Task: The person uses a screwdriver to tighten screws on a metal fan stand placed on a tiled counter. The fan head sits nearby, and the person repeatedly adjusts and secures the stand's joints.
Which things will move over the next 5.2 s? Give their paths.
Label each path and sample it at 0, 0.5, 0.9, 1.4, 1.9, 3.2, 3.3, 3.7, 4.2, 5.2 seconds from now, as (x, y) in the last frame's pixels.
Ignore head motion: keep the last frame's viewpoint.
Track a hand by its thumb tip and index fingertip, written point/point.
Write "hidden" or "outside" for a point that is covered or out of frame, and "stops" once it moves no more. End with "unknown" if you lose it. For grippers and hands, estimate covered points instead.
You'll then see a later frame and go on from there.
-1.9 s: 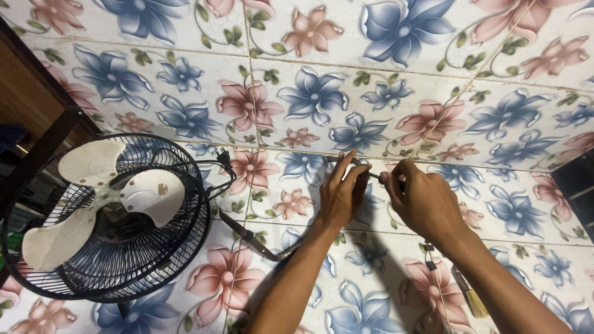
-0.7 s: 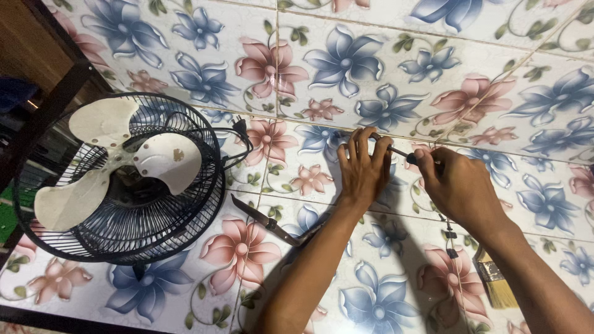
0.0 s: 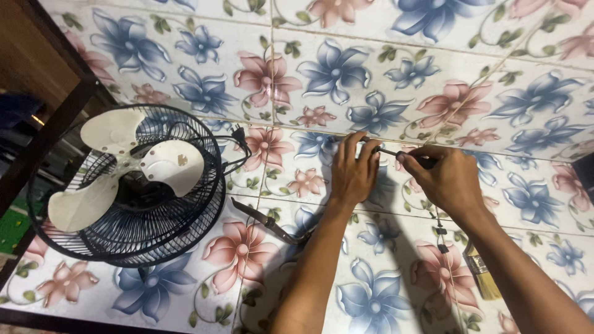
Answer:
black-handled screwdriver: (405, 157) (405, 156) (404, 156) (403, 155) (400, 153) (389, 151) (396, 155) (393, 154) (410, 152) (402, 163)
bent metal fan stand: (304, 238) (301, 242) (297, 243) (291, 243) stops
right hand: (402, 160)/(413, 157) (408, 159)/(416, 161) (406, 156)/(413, 163) (408, 147)/(411, 169) (403, 161)/(405, 153) (388, 151)/(415, 160) (388, 157)/(407, 152) (387, 156)/(408, 156) (417, 151)/(418, 152) (410, 159)/(420, 170)

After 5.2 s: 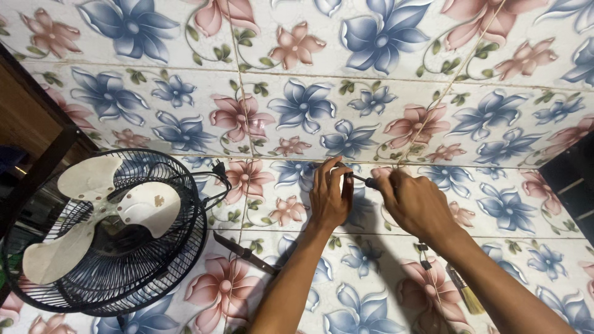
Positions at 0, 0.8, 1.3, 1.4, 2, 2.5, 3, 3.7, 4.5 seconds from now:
black-handled screwdriver: (371, 183) (375, 178) (368, 176) (368, 177) (369, 177) (367, 177) (369, 178) (368, 242) hidden
bent metal fan stand: (274, 271) (274, 269) (274, 269) (274, 269) (274, 268) (276, 268) (279, 266) (276, 265) (312, 256)
left hand: (350, 178)/(348, 168) (350, 177)/(345, 168) (350, 178)/(345, 168) (349, 178)/(345, 167) (351, 180)/(348, 168) (351, 179)/(347, 167) (352, 177)/(347, 167) (353, 179)/(352, 171) (428, 253)/(430, 243)
right hand: (377, 179)/(388, 188) (367, 181)/(381, 167) (366, 178)/(383, 174) (365, 182)/(380, 171) (364, 181)/(383, 180) (363, 175)/(385, 181) (379, 188)/(378, 177) (377, 259)/(378, 248) (358, 269)/(362, 258)

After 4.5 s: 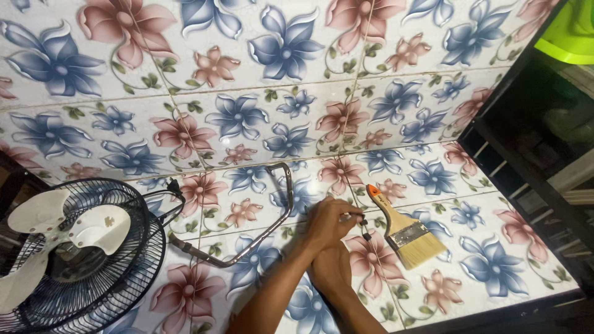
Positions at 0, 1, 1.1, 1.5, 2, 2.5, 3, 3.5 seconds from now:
black-handled screwdriver: hidden (319, 230) (321, 228) (321, 231) (313, 232) (314, 233) (335, 238) (254, 230)
bent metal fan stand: (260, 238) (260, 238) (260, 238) (276, 241) (279, 235) (285, 234) (286, 231) (271, 240)
left hand: (359, 220)/(360, 212) (266, 278)/(232, 270) (239, 281)/(175, 276) (247, 252)/(190, 226) (255, 244)/(194, 220) (263, 249)/(200, 219) (252, 245)/(200, 220) (256, 245)/(199, 218)
right hand: (308, 247)/(311, 237) (316, 251)/(316, 238) (318, 250)/(319, 237) (318, 251)/(317, 238) (309, 252)/(310, 239) (309, 253)/(310, 239) (325, 247)/(328, 231) (253, 234)/(260, 227)

